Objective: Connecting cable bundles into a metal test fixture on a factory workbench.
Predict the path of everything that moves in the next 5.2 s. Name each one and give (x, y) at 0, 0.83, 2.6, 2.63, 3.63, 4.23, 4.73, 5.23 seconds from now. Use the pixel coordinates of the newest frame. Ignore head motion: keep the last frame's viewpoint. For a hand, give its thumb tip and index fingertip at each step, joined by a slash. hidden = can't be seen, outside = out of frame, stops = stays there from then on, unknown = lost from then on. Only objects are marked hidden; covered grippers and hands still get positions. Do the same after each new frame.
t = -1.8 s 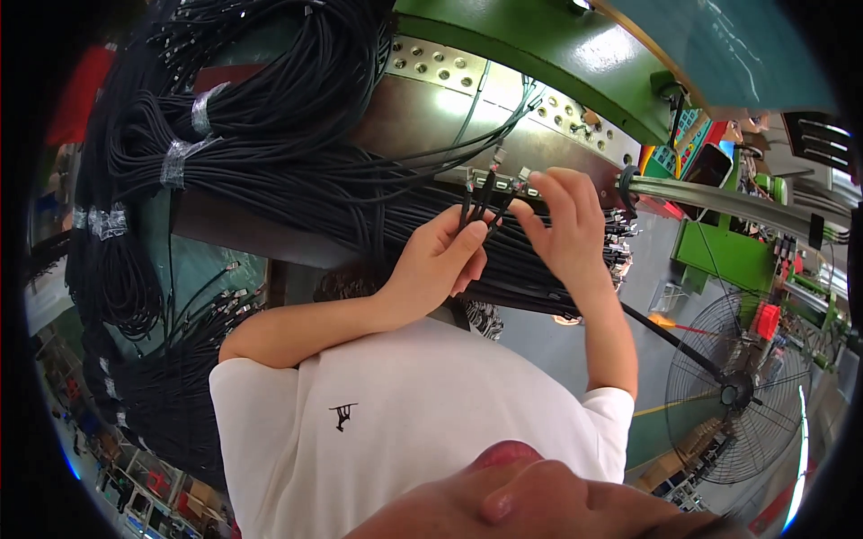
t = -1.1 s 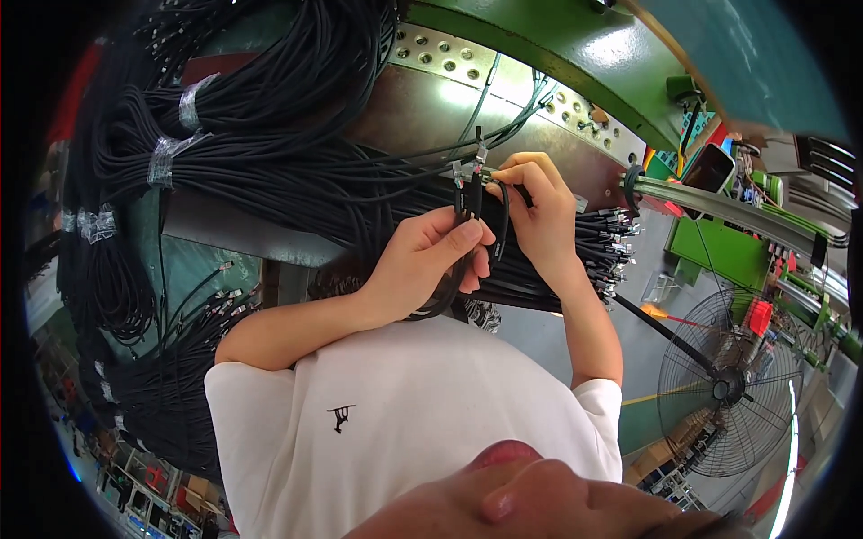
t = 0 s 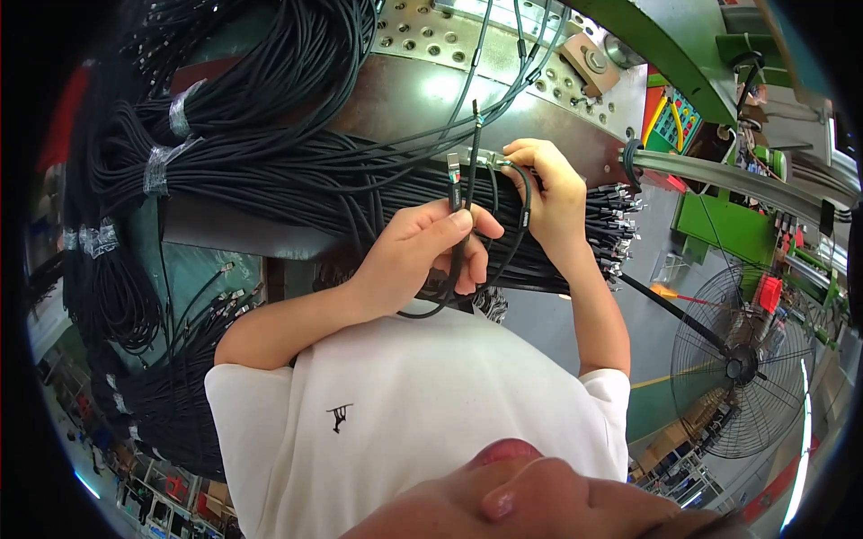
slotted metal fixture bar: (499, 160) (499, 160) (499, 160) (499, 160) (499, 160) (499, 160) (497, 175) (507, 42)
slotted metal fixture bar: hidden hidden hidden hidden (531, 9) (495, 74) (489, 107) (489, 107)
small bunch of black cables with connectors: (469, 222) (482, 226) (513, 248) (508, 254) (504, 255) (504, 255) (494, 259) (521, 169)
small bunch of black cables with connectors: (496, 105) (496, 105) (496, 105) (496, 105) (519, 80) (233, 122) hidden hidden
black comb-shaped plastic runner: hidden hidden hidden hidden hidden (497, 90) (489, 129) (489, 129)
left hand: (467, 214)/(492, 235) (484, 225)/(504, 252) (516, 243)/(505, 282) (501, 227)/(498, 251) (541, 19)/(556, 43) (221, 41)/(235, 58) (458, 178)/(454, 156) (544, 152)/(550, 196)
right hand: (512, 169)/(516, 162) (520, 182)/(516, 167) (580, 187)/(584, 174) (575, 187)/(578, 177) (575, 13)/(585, 9) (520, 106)/(522, 90) (537, 190)/(553, 199) (543, 67)/(542, 50)

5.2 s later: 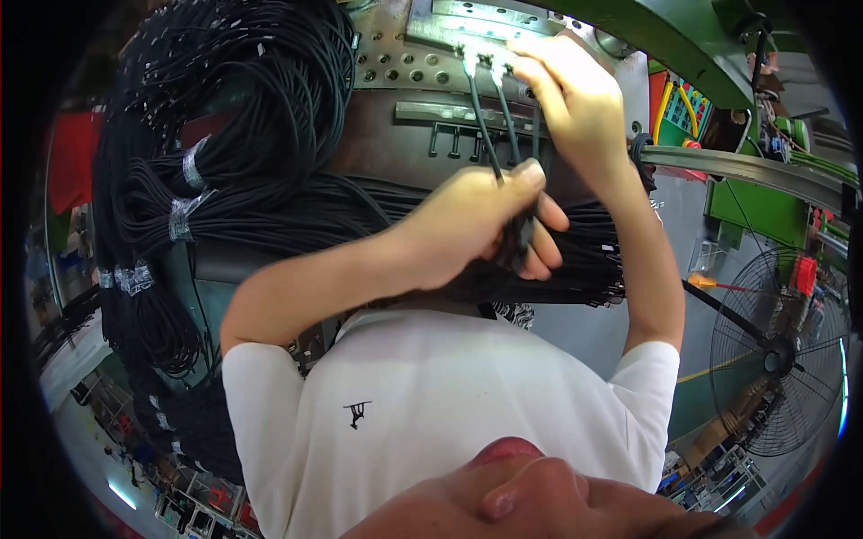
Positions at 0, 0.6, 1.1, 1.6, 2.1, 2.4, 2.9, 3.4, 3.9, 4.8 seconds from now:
slotted metal fixture bar: (485, 51) (491, 29) hidden hidden hidden hidden hidden (476, 23) (476, 23) hidden
small bunch of black cables with connectors: (515, 182) (491, 110) (501, 121) (498, 116) (501, 115) (494, 117) (503, 119) (487, 115) stops
left hand: (531, 164)/(550, 206) (452, 10)/(440, 6) (426, 26)/(425, 16) (419, 21)/(421, 8) (416, 15)/(414, 4) (435, 11)/outside (433, 21)/(429, 8) (370, 202)/(387, 131) (342, 281)/(346, 262) (415, 349)/(433, 308)
right hand: (525, 72)/(522, 53) (554, 23)/(545, 12) (531, 40)/(539, 37) (539, 31)/(547, 24) (537, 36)/(549, 25) (542, 41)/(549, 37) (539, 40)/(550, 31) (637, 156)/(650, 124) (566, 287)/(581, 269) (547, 297)/(551, 272)

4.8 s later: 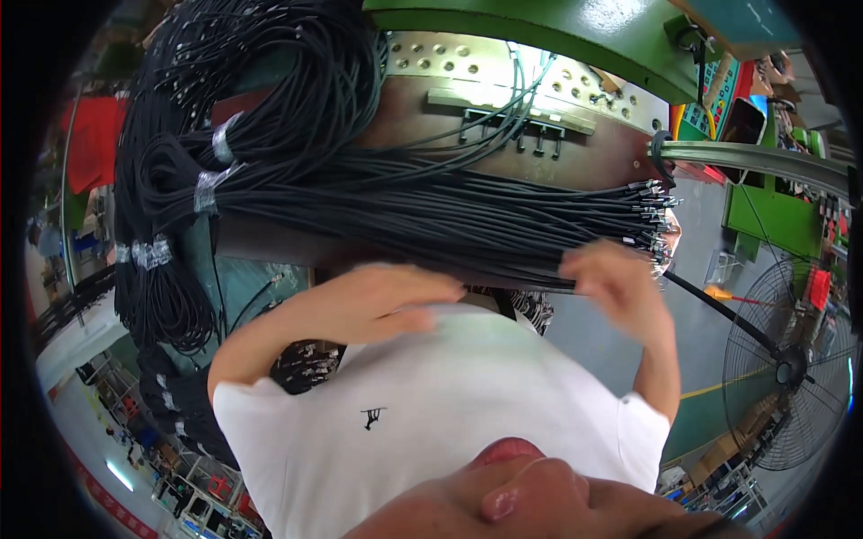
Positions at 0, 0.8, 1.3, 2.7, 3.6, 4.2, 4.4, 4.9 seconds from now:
slotted metal fixture bar: (511, 110) (511, 110) (487, 77) (536, 169) stops
small bunch of black cables with connectors: hidden hidden (638, 275) (472, 208) (499, 233) (497, 233) (505, 238) (507, 224)
black comb-shaped plastic runner: (511, 133) (716, 246) hidden hidden hidden hidden hidden hidden
left hand: (437, 331)/(457, 293) (431, 172)/(429, 156) (625, 274)/(612, 290) (475, 189)/(499, 202) (505, 204)/(521, 232) (502, 197)/(521, 227) (512, 224)/(527, 247) (501, 199)/(527, 234)
right hand: (570, 288)/(575, 264) (739, 255)/(744, 243) (517, 94)/(516, 70) (518, 174)/(512, 163) (533, 195)/(532, 183) (530, 193)/(528, 182) (555, 169)/(553, 162) (539, 176)/(538, 165)

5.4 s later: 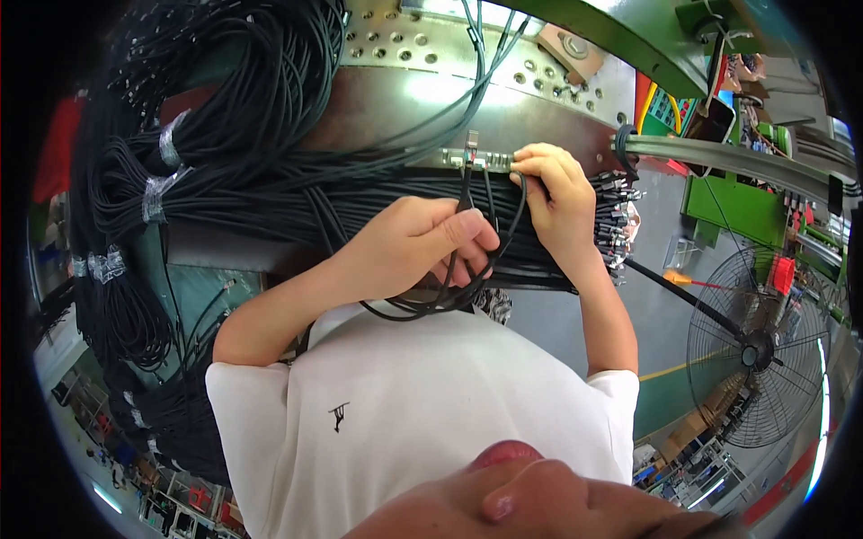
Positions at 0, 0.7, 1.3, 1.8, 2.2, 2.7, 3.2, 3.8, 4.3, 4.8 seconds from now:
slotted metal fixture bar: hidden hidden hidden (478, 3) (486, 5) (459, 69) stops
slotted metal fixture bar: (494, 160) (494, 160) (494, 160) (494, 160) (494, 160) (469, 161) (481, 2) hidden hidden hidden
small bunch of black cables with connectors: (479, 89) (479, 89) (479, 89) (497, 66) (461, 84) hidden hidden hidden hidden hidden
small bunch of black cables with connectors: (483, 229) (503, 241) (498, 251) (496, 250) (496, 250) (490, 252) (473, 66) (483, 89) stops
black comb-shaped plastic runner: hidden hidden hidden hidden (485, 15) (458, 81) stops
left hand: (478, 212)/(482, 249) (512, 272)/(467, 303) (443, 19)/(452, 30) (517, 19)/(543, 49) (462, 77)/(456, 117) (260, 88)/(285, 127) (490, 27)/(512, 57) outside (410, 3)/outside (344, 238)/(361, 201)
right hand: (523, 173)/(526, 166) (547, 183)/(557, 172) (544, 179)/(545, 170) (565, 2)/outside (541, 42)/(550, 43) (501, 155)/(503, 131) outside (529, 24)/(525, 14) (535, 26)/(538, 24) (658, 214)/(677, 194)

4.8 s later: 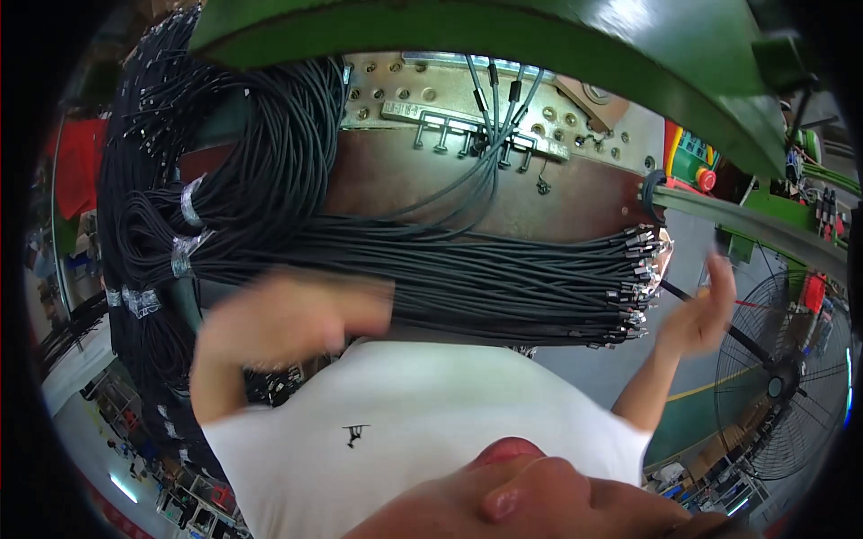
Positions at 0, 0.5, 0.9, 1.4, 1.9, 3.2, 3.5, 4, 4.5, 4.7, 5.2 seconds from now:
slotted metal fixture bar: (475, 127) (475, 127) (475, 127) (475, 127) (479, 145) (525, 212) stops
small bunch of black cables with connectors: (496, 141) (496, 141) (496, 141) (496, 141) (408, 158) (500, 157) stops
small bunch of black cables with connectors: hidden hidden hidden hidden hidden hidden (625, 277) (485, 267) (489, 266) (439, 262) (467, 273)
left hand: (366, 298)/(385, 260) (348, 295)/(342, 273) (352, 285)/(341, 265) (437, 371)/(458, 325) (446, 193)/(420, 140) (512, 245)/(494, 231) (621, 300)/(608, 309) (483, 278)/(500, 275) (484, 278)/(502, 283) (443, 274)/(472, 261) (464, 255)/(489, 273)
right hand: (685, 274)/(707, 252) (567, 319)/(581, 301) (567, 316)/(578, 299) (673, 264)/(687, 240) (545, 160)/(554, 132) (565, 318)/(591, 290) (608, 333)/(631, 293) (508, 271)/(477, 225) (538, 223)/(535, 206) (521, 222)/(521, 215) (514, 242)/(511, 226)

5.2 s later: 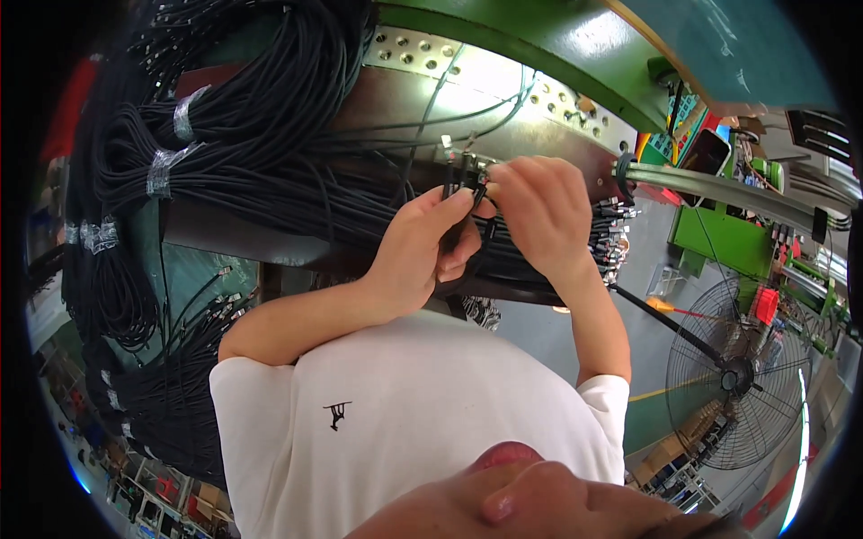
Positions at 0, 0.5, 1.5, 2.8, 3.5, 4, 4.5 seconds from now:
slotted metal fixture bar: (480, 163) (480, 163) (480, 163) (480, 163) (480, 163) (480, 163) (501, 160)
slotted metal fixture bar: hidden hidden hidden hidden (515, 18) (507, 20) (486, 97)
small bunch of black cables with connectors: (499, 115) (499, 115) (499, 115) (499, 115) (510, 85) (477, 108) hidden
small bunch of black cables with connectors: (461, 209) (480, 216) (502, 214) (532, 243) (513, 249) stops
black comb-shaped plastic runner: hidden hidden hidden hidden hidden (498, 27) (478, 121)
left hand: (464, 187)/(485, 207) (494, 218)/(489, 254) (501, 210)/(498, 240) (501, 228)/(520, 204) (528, 44)/(545, 70) (489, 95)/(491, 125) (262, 65)/(302, 115)
right hand: (506, 184)/(509, 164) (520, 195)/(519, 185) (551, 183)/(554, 177) (565, 195)/(567, 190) (586, 48)/(586, 40) (529, 38)/(526, 38) (519, 171)/(531, 142)

